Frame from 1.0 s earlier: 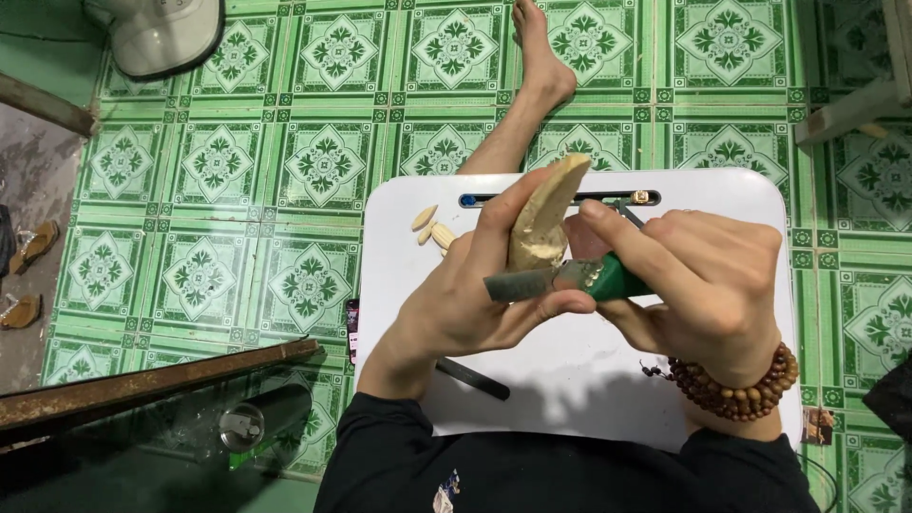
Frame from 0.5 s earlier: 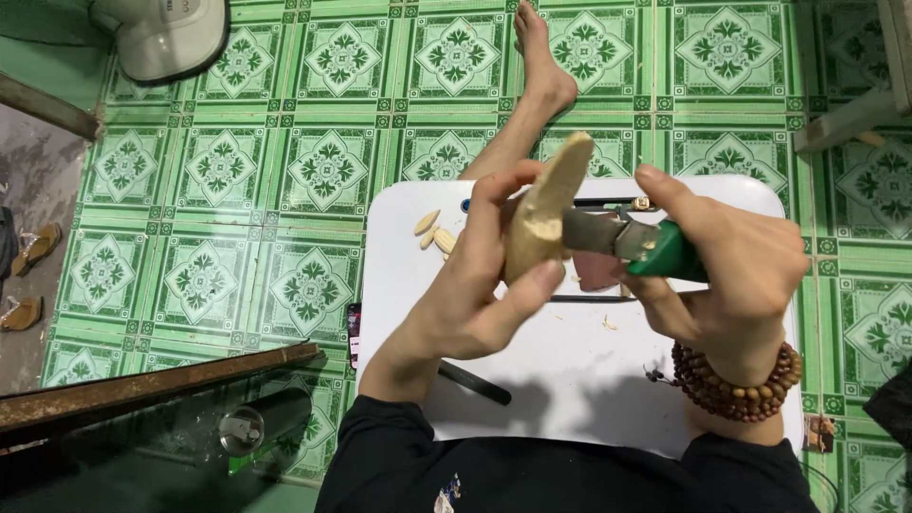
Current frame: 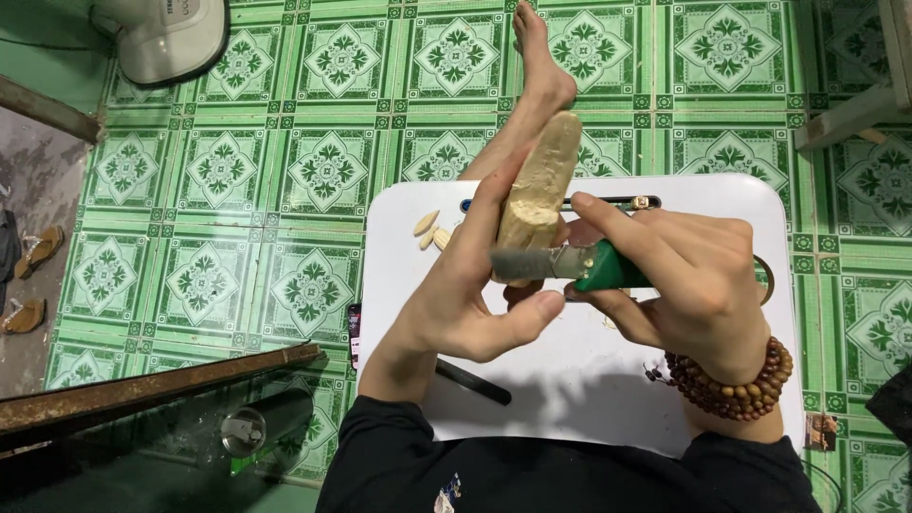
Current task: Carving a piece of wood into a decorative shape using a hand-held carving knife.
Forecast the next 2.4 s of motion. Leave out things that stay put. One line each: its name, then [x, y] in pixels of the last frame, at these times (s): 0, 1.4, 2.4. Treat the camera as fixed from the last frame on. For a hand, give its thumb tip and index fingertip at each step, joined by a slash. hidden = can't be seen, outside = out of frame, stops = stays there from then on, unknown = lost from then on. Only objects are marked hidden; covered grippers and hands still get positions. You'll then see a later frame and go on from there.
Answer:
pale partly carved wood piece: [536, 202] [536, 226] [525, 219]
green-handled carving knife: [584, 264] [585, 264] [637, 235]
left hand: [559, 292]/[536, 149] [576, 292]/[537, 179] [559, 269]/[546, 173]
right hand: [575, 287]/[583, 195] [594, 294]/[604, 195] [629, 266]/[637, 181]

